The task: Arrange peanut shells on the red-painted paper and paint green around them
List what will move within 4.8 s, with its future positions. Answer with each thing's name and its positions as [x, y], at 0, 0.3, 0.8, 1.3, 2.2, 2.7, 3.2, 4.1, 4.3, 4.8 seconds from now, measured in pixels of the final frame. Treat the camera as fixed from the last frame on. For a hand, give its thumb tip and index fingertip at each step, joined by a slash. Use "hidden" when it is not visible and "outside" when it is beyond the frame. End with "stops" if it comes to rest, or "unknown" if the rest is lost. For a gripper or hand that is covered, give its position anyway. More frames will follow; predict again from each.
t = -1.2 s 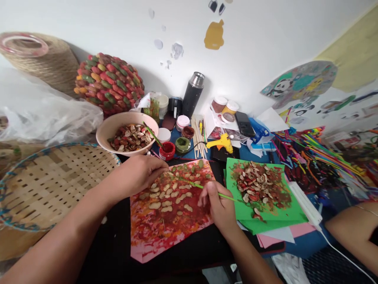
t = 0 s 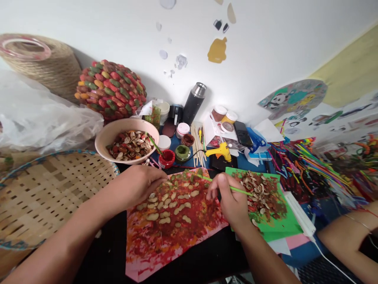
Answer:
green paintbrush: [222, 185] [211, 158] [199, 153] [203, 153] [209, 156] [212, 155] [214, 196] [213, 199] [214, 195] [209, 203]
left hand: [163, 180]/[163, 188] [165, 179]/[166, 187] [164, 178]/[167, 186] [164, 178]/[166, 185] [164, 177]/[165, 186] [165, 179]/[166, 188] [164, 181]/[162, 189] [165, 180]/[165, 185] [163, 180]/[166, 185] [167, 179]/[168, 182]
right hand: [219, 175]/[211, 194] [207, 147]/[202, 164] [190, 145]/[190, 160] [197, 144]/[194, 159] [207, 145]/[202, 161] [209, 144]/[203, 160] [211, 184]/[205, 202] [209, 188]/[203, 206] [210, 187]/[203, 204] [204, 195]/[196, 211]

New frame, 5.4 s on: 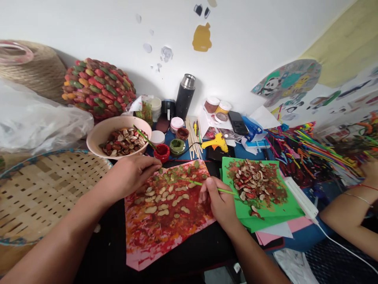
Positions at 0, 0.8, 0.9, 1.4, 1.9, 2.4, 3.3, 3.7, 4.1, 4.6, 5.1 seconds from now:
green paintbrush: [211, 188] [211, 188] [210, 187] [203, 190] [208, 190] [214, 186] [203, 182] [204, 182] [210, 184] [221, 185] [221, 185]
left hand: [160, 166]/[160, 170] [164, 169]/[165, 172] [165, 169]/[166, 173] [165, 171]/[166, 174] [164, 170]/[166, 174] [162, 171]/[165, 174] [162, 171]/[164, 176] [162, 172]/[165, 176] [162, 171]/[164, 176] [167, 170]/[169, 173] [176, 175]/[178, 175]
right hand: [208, 178]/[201, 195] [206, 179]/[201, 195] [205, 180]/[198, 194] [198, 182]/[193, 199] [202, 181]/[198, 198] [209, 176]/[203, 193] [197, 174]/[192, 188] [199, 173]/[193, 187] [204, 176]/[200, 192] [220, 175]/[214, 193] [220, 176]/[214, 192]

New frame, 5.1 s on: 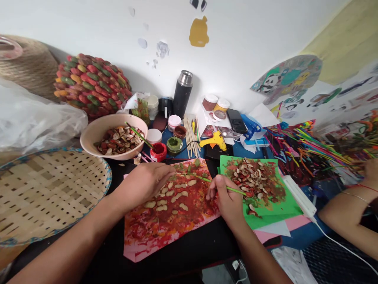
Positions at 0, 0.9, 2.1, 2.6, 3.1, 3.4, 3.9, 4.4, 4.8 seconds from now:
green paintbrush: [219, 184] [215, 185] [216, 184] [216, 182] [209, 181] [213, 181] [212, 187] stops
right hand: [217, 175]/[211, 191] [212, 175]/[206, 192] [212, 174]/[206, 190] [212, 173]/[207, 189] [205, 171]/[200, 189] [208, 172]/[204, 188] [208, 177]/[204, 195] [207, 179]/[201, 195] [209, 177]/[203, 193]

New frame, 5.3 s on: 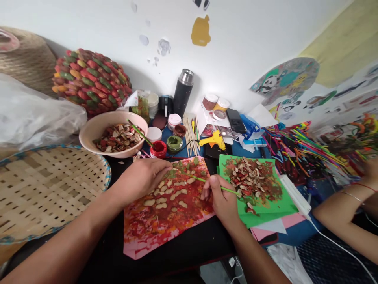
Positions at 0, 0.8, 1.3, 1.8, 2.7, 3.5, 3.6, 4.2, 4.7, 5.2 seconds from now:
green paintbrush: [214, 185] [210, 185] [217, 177] [209, 170] [218, 180] [216, 182] [216, 183] [220, 186] stops
right hand: [211, 175]/[204, 191] [205, 177]/[200, 192] [214, 167]/[209, 183] [204, 160]/[202, 177] [214, 171]/[210, 187] [211, 172]/[206, 189] [211, 172]/[206, 188] [214, 176]/[210, 192] [216, 178]/[210, 195] [215, 178]/[210, 196]

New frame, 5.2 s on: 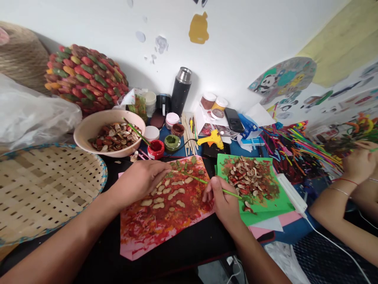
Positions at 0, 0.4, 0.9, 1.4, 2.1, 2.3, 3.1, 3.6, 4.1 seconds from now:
green paintbrush: [216, 187] [216, 189] [209, 188] [217, 185] [216, 178] [214, 179] [216, 183] [214, 184] [212, 192]
right hand: [213, 177]/[208, 195] [212, 179]/[206, 196] [207, 180]/[201, 196] [215, 175]/[210, 192] [213, 168]/[208, 186] [208, 169]/[205, 186] [212, 172]/[207, 189] [211, 174]/[206, 191] [207, 183]/[201, 199]

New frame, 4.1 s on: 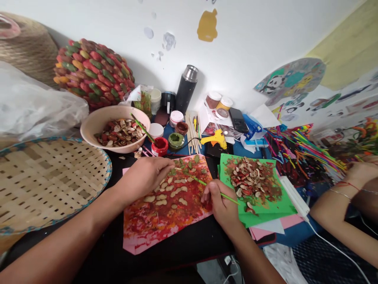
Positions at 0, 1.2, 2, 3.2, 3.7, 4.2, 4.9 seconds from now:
green paintbrush: [215, 191] [226, 186] [227, 185] [222, 185] [223, 188] [227, 186] [219, 184]
left hand: [173, 167]/[174, 171] [183, 172]/[183, 173] [178, 171]/[178, 172] [178, 171]/[178, 172] [178, 171]/[178, 172] [177, 172]/[179, 173] [180, 169]/[181, 169]
right hand: [211, 182]/[204, 198] [223, 176]/[215, 192] [225, 176]/[216, 191] [220, 174]/[213, 189] [221, 179]/[213, 195] [226, 176]/[218, 192] [216, 173]/[209, 189]

